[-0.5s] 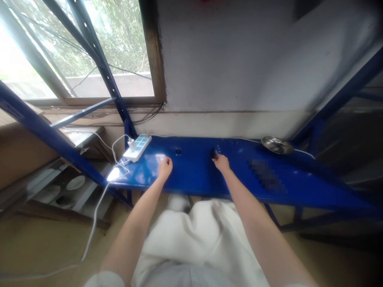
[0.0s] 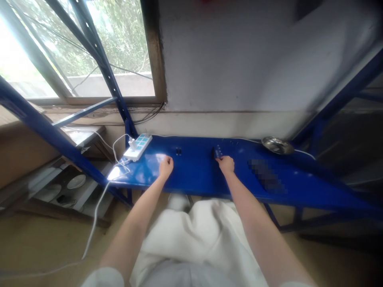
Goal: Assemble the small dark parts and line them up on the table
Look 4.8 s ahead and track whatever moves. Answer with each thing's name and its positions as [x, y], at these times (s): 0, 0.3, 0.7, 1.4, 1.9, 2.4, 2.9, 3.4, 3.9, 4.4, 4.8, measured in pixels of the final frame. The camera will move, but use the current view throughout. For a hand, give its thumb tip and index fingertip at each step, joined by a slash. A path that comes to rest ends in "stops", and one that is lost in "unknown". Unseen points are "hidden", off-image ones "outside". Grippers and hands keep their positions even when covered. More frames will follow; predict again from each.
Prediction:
small dark cylindrical part: [180, 151] [180, 151] hidden hidden [184, 151] [189, 150] [194, 146] [194, 146] [192, 145] [190, 142] [198, 143]
left hand: [171, 159]/[172, 161] [178, 158]/[177, 152] [182, 159]/[180, 147] [183, 153]/[183, 152] [188, 149]/[188, 150] [193, 148]/[194, 147] [189, 142]/[189, 151] [195, 144]/[192, 137] [191, 141]/[191, 144] [194, 142]/[192, 142] [206, 143]/[203, 144]
right hand: [217, 159]/[219, 161] [217, 160]/[219, 161] [217, 159]/[220, 161] [217, 160]/[220, 159] [221, 163]/[224, 161] [202, 141]/[202, 155] [200, 138]/[201, 152] [204, 137]/[203, 151] [198, 142]/[199, 149] [198, 147]/[198, 147] [213, 145]/[213, 144]

